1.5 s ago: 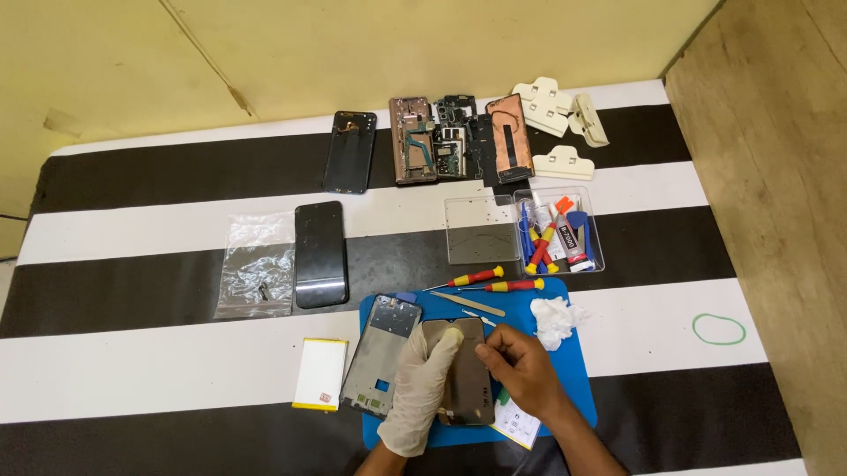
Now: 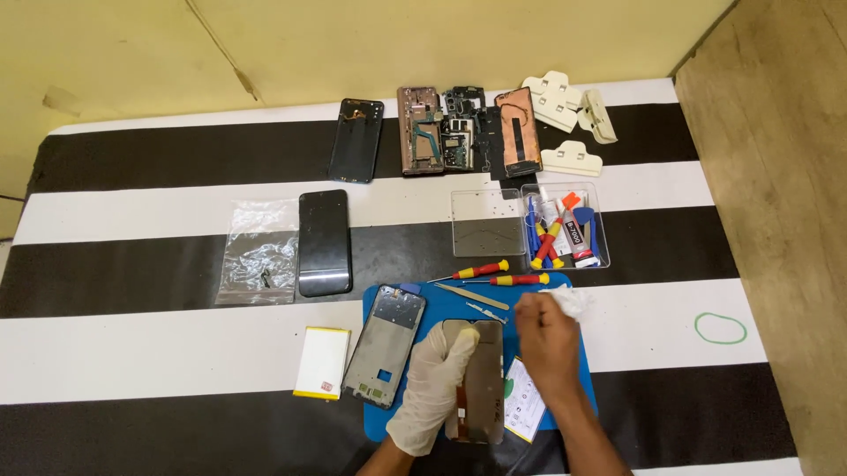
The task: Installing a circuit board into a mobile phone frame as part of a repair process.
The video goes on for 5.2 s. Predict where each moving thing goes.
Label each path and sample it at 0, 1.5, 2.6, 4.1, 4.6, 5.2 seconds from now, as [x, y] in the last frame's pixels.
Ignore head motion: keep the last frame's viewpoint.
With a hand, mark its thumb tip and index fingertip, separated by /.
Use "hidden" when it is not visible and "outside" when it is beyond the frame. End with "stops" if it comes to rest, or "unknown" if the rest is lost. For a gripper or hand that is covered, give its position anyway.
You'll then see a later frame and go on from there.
phone frame with circuit board: [385, 345] [393, 340] [415, 308] [416, 314] [431, 318] [453, 315]
display panel with orange flex cable: [474, 381] [508, 334] [517, 300] [459, 319] [464, 319] [472, 317]
left hand: [472, 333]/[477, 316] [389, 338]/[368, 293] [379, 290]/[433, 270] [394, 308]/[399, 271] [420, 337]/[411, 261] [404, 326]/[418, 261]
right hand: [524, 299]/[515, 316] [498, 346]/[497, 305] [501, 344]/[505, 281] [443, 347]/[466, 293] [440, 354]/[467, 289] [438, 355]/[477, 280]

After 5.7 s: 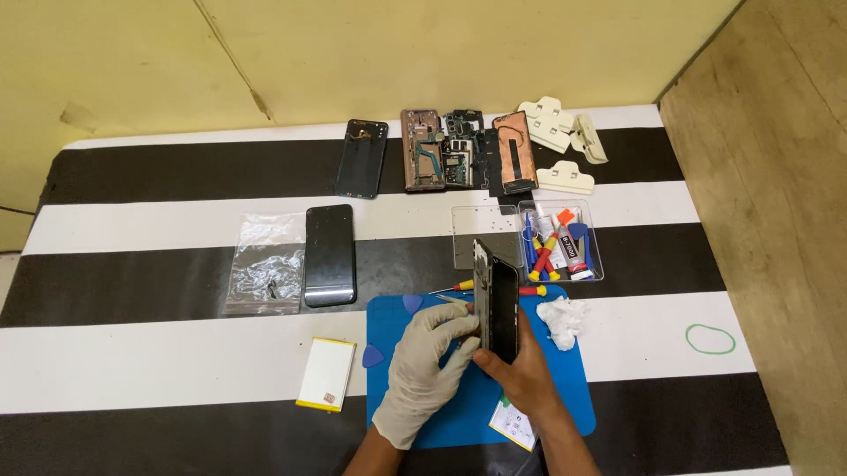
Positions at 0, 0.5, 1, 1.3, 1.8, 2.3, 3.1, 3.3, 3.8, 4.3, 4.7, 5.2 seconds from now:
phone frame with circuit board: [483, 312] [483, 318] [471, 372] [464, 380] [460, 377] [460, 381] [466, 389] stops
display panel with orange flex cable: [503, 312] [508, 324] [494, 384] [487, 391] [480, 382] [483, 381] hidden hidden hidden hidden hidden hidden
left hand: [476, 338]/[475, 319] [456, 342]/[457, 332] [457, 386]/[458, 378] [451, 385]/[453, 383] [455, 386]/[458, 385] [459, 385]/[460, 378] [457, 388]/[460, 382] [454, 389]/[461, 383] [454, 380]/[458, 373] [451, 377]/[457, 365] [454, 377]/[452, 358] [443, 396]/[442, 366]
right hand: [476, 349]/[494, 298] [489, 352]/[483, 310] [471, 386]/[472, 356] [462, 390]/[467, 358] [477, 425]/[477, 386] [471, 448]/[471, 425] [464, 459]/[467, 433] [468, 443]/[473, 424] [501, 371]/[501, 353] [463, 382]/[461, 363] [461, 374]/[461, 374] [461, 370]/[460, 363]

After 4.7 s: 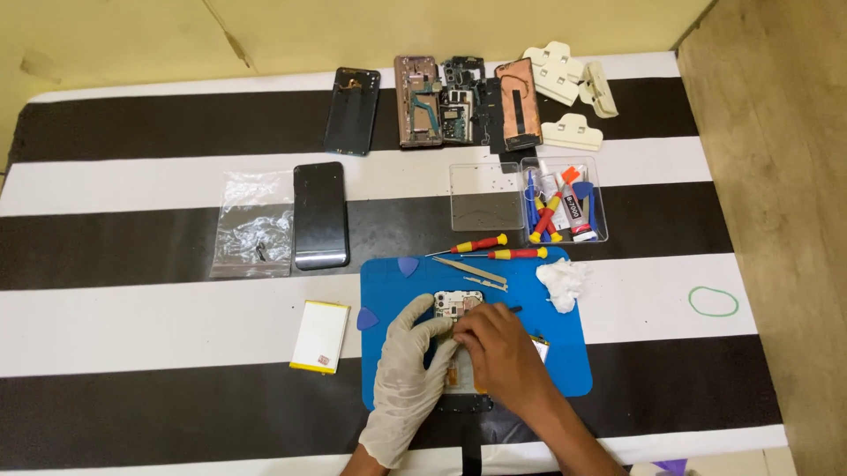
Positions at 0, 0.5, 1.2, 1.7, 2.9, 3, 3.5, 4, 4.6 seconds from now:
left hand: [450, 338]/[448, 319] [439, 355]/[438, 326] [445, 364]/[444, 332] [446, 362]/[442, 327] [438, 357]/[419, 322] [441, 358]/[421, 323] [439, 362]/[422, 318] [420, 367]/[417, 326] [428, 344]/[414, 314]
right hand: [457, 334]/[457, 334] [458, 330]/[456, 324] [452, 327]/[454, 317] [453, 325]/[454, 316] [479, 367]/[492, 336] [476, 365]/[494, 330] [470, 375]/[488, 339] [465, 375]/[486, 333] [477, 357]/[476, 334]

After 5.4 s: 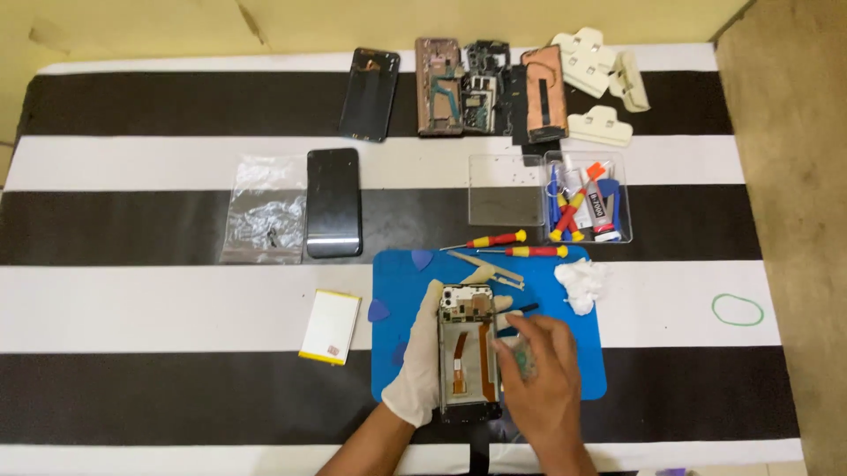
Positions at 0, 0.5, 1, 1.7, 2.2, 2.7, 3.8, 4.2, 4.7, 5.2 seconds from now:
phone frame with circuit board: [468, 352] [468, 353] [471, 354] [475, 349] [473, 346] [467, 337] [452, 333] [453, 335] [453, 340] [462, 343]
left hand: [437, 281]/[507, 298] [435, 285]/[485, 288] [437, 287]/[483, 289] [455, 282]/[488, 300] [452, 282]/[491, 278] [434, 267]/[479, 269] [412, 257]/[462, 247] [417, 260]/[477, 267] [428, 264]/[466, 259] [446, 272]/[481, 269]
right hand: [497, 346]/[508, 318] [465, 335]/[462, 317] [470, 331]/[466, 312] [477, 331]/[472, 313] [475, 336]/[468, 317] [506, 319]/[511, 295] [449, 405]/[447, 380] [448, 403]/[445, 382] [461, 386]/[461, 369] [463, 320]/[462, 304]

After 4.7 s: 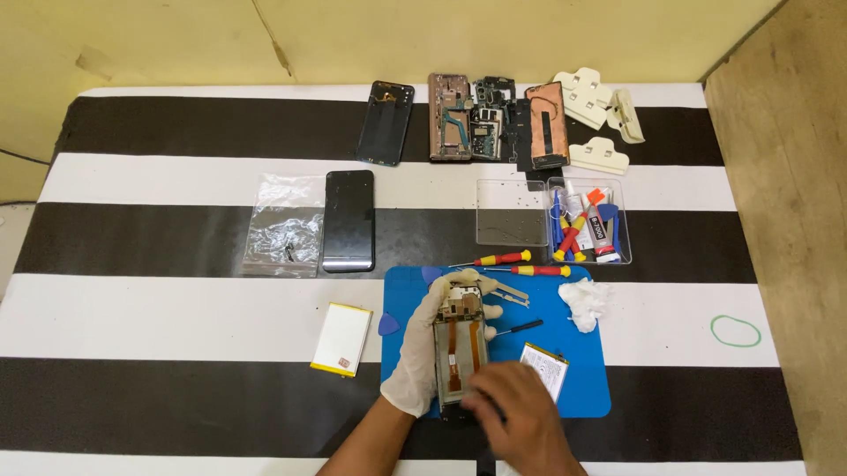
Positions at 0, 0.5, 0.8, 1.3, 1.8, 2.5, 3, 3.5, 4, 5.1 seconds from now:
phone frame with circuit board: [462, 353] [470, 356] [466, 350] [462, 341] [465, 349] [474, 355] [476, 354] stops
left hand: [439, 279]/[474, 275] [455, 287]/[488, 286] [427, 278]/[495, 290] [418, 267]/[476, 264] [425, 279]/[494, 289] [445, 296]/[488, 293] [448, 296]/[488, 301] [444, 300]/[489, 305] [451, 298]/[498, 300] [454, 298]/[498, 298]
right hand: [468, 401]/[468, 384] [471, 334]/[469, 319] [471, 362]/[473, 339] [456, 414]/[463, 390] [455, 421]/[461, 392] [470, 345]/[472, 325] [470, 342]/[470, 326] [473, 348]/[468, 339] [477, 339]/[479, 331] [477, 339]/[481, 332]

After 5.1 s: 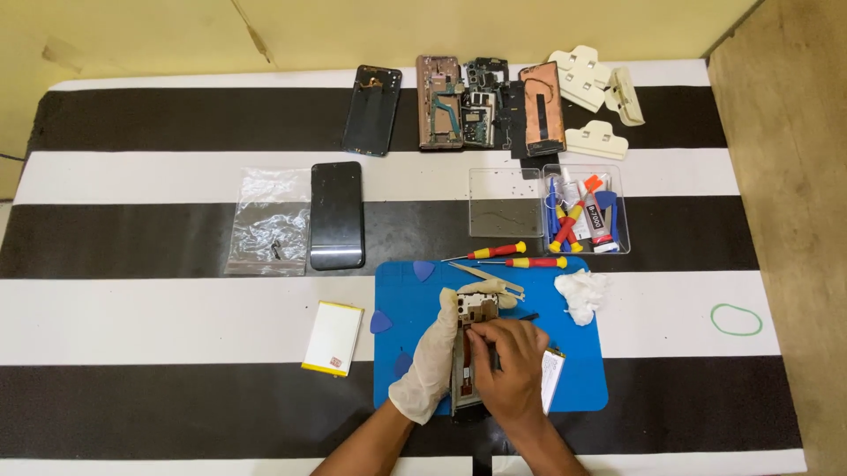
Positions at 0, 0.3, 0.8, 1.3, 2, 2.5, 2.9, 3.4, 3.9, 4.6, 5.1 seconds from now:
left hand: [445, 296]/[492, 293] [447, 290]/[504, 284] [476, 327]/[511, 290] [456, 295]/[503, 274] [452, 298]/[499, 288] [450, 302]/[493, 290] [437, 298]/[462, 296] [439, 301]/[455, 288] [443, 295]/[474, 305] [444, 298]/[487, 306] [444, 291]/[502, 301]
right hand: [471, 336]/[475, 329] [476, 336]/[476, 331] [479, 339]/[479, 334] [498, 339]/[505, 330] [466, 338]/[485, 308] [466, 333]/[473, 310] [462, 335]/[470, 309] [464, 337]/[470, 312] [462, 337]/[470, 311] [464, 338]/[471, 302] [464, 340]/[466, 316]

